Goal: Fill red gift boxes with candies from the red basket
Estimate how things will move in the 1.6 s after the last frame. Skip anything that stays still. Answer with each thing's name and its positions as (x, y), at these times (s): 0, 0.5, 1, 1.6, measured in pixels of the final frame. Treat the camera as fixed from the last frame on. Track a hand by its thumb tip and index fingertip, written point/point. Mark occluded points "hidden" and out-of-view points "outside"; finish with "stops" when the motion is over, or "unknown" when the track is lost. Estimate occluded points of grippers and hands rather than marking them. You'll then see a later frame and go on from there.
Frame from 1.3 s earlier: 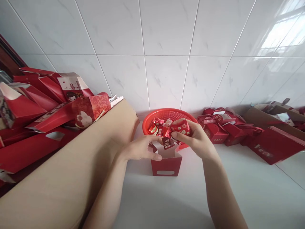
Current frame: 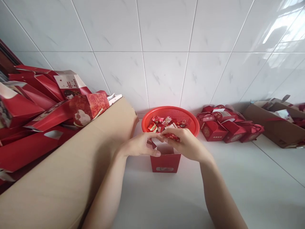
handful of red-wrapped candies: (172, 137) (169, 134) (161, 142) hidden
right hand: (166, 138)/(161, 139) (172, 133)/(171, 134) (164, 142)/(156, 140) (163, 149)/(162, 158)

